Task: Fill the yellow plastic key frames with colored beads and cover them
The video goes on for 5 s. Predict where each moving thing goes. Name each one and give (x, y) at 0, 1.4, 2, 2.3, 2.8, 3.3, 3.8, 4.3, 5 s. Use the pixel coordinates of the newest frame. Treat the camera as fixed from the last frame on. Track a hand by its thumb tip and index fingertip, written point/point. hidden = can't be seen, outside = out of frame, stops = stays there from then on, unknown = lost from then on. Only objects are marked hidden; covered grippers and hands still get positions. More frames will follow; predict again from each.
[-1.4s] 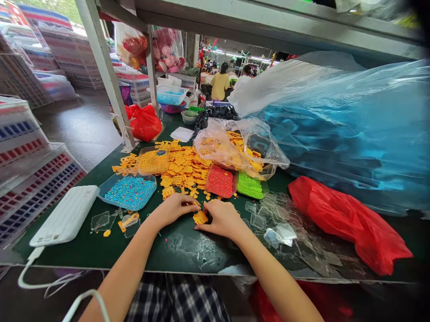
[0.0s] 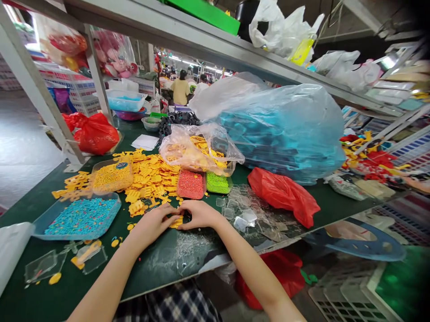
yellow plastic key frame: (177, 221) (177, 227) (176, 227) (174, 227) (172, 225) (176, 227) (176, 227) (168, 227) (165, 232)
left hand: (177, 216)/(180, 216) (180, 220)/(174, 221) (179, 219)/(174, 218) (169, 208)/(168, 207) (104, 210)/(107, 206) (115, 214)/(114, 209) (107, 205)/(106, 207) (165, 212)/(165, 214) (172, 222)/(171, 223)
right hand: (178, 230)/(179, 218) (177, 232)/(179, 222) (173, 233)/(175, 221) (171, 237)/(172, 222) (172, 232)/(172, 219) (187, 230)/(182, 218) (180, 228)/(181, 218) (173, 230)/(172, 221) (170, 233)/(171, 224)

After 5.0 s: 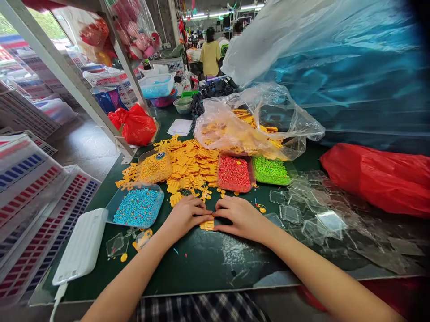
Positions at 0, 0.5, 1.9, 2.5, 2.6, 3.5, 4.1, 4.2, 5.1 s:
left hand: (214, 219)/(213, 218) (137, 183)/(139, 186) (158, 186)/(155, 190) (204, 215)/(205, 213) (205, 217)/(205, 215) (203, 219)/(203, 218) (207, 231)/(204, 232) (208, 231)/(204, 232) (200, 216)/(197, 219)

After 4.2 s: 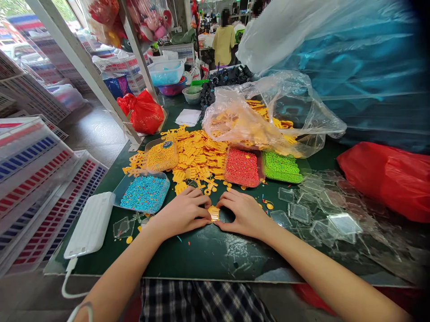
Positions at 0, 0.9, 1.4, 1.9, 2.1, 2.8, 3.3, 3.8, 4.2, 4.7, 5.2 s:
yellow plastic key frame: (214, 214) (211, 214) (213, 208) (214, 204) (214, 204) (216, 214) (218, 215) (213, 219) stops
left hand: (212, 222)/(208, 223) (206, 207)/(202, 209) (209, 207)/(206, 209) (209, 204)/(206, 205) (211, 204)/(208, 206) (217, 217)/(213, 221) (218, 216)/(214, 220) (206, 203)/(204, 205) (210, 214)/(208, 213) (208, 209)/(206, 209) (189, 187)/(189, 187)
right hand: (215, 222)/(218, 212) (216, 222)/(218, 212) (216, 215)/(219, 206) (217, 210)/(220, 202) (216, 211)/(220, 203) (218, 227)/(221, 210) (220, 226)/(222, 212) (216, 230)/(218, 216) (217, 237)/(217, 214) (218, 235)/(217, 214) (215, 222)/(217, 212)

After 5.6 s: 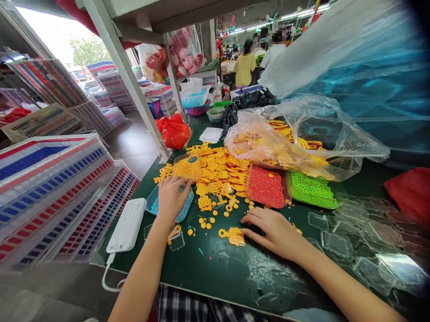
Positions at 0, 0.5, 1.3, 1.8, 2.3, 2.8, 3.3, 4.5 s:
left hand: (190, 181)/(191, 183) (195, 166)/(192, 165) (233, 192)/(229, 197) (245, 232)/(240, 234) (244, 232)/(240, 235) (243, 232)/(245, 232) (239, 221)/(239, 222) (183, 194)/(179, 197)
right hand: (242, 229)/(242, 227) (248, 224)/(248, 225) (254, 230)/(254, 232) (241, 253)/(247, 235) (240, 248)/(246, 237) stops

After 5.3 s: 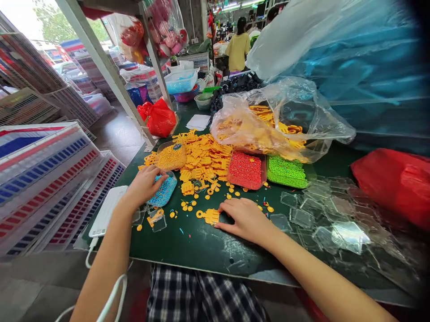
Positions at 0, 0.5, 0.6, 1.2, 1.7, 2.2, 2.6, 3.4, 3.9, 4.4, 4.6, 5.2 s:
left hand: (170, 178)/(168, 181) (213, 221)/(210, 223) (214, 222)/(211, 223) (214, 223)/(214, 222) (239, 171)/(237, 169) (258, 177)/(253, 174) (262, 168)/(256, 169) (216, 214)/(219, 214) (211, 209)/(214, 208) (237, 170)/(233, 169) (235, 170)/(234, 161) (220, 171)/(226, 164)
right hand: (215, 226)/(222, 216) (219, 223)/(222, 225) (219, 224)/(222, 226) (219, 224)/(221, 225) (210, 236)/(225, 232) (210, 233)/(223, 222) (224, 222)/(226, 220) (228, 222)/(220, 221) (230, 218)/(222, 218) (293, 160)/(283, 158) (296, 169)/(290, 169) (284, 179)/(285, 180)

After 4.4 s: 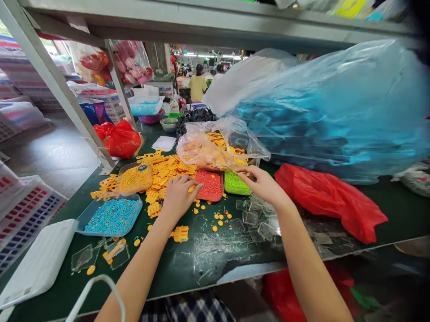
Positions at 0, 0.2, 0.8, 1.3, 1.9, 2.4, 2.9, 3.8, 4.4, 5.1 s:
left hand: (201, 187)/(198, 187) (200, 187)/(198, 180) (187, 189)/(192, 183) (186, 191)/(190, 185) (188, 190)/(194, 185) (189, 189)/(195, 184) (191, 190)/(199, 185) (190, 189)/(198, 185) (190, 189)/(197, 185) (220, 215)/(228, 213)
right hand: (238, 176)/(233, 175) (243, 182)/(240, 183) (238, 191)/(238, 191) (232, 189)/(236, 190) (224, 186)/(229, 189) (179, 237)/(181, 239) (179, 240)/(178, 236) (182, 237)/(177, 236) (193, 231)/(187, 224) (235, 229)/(237, 220)

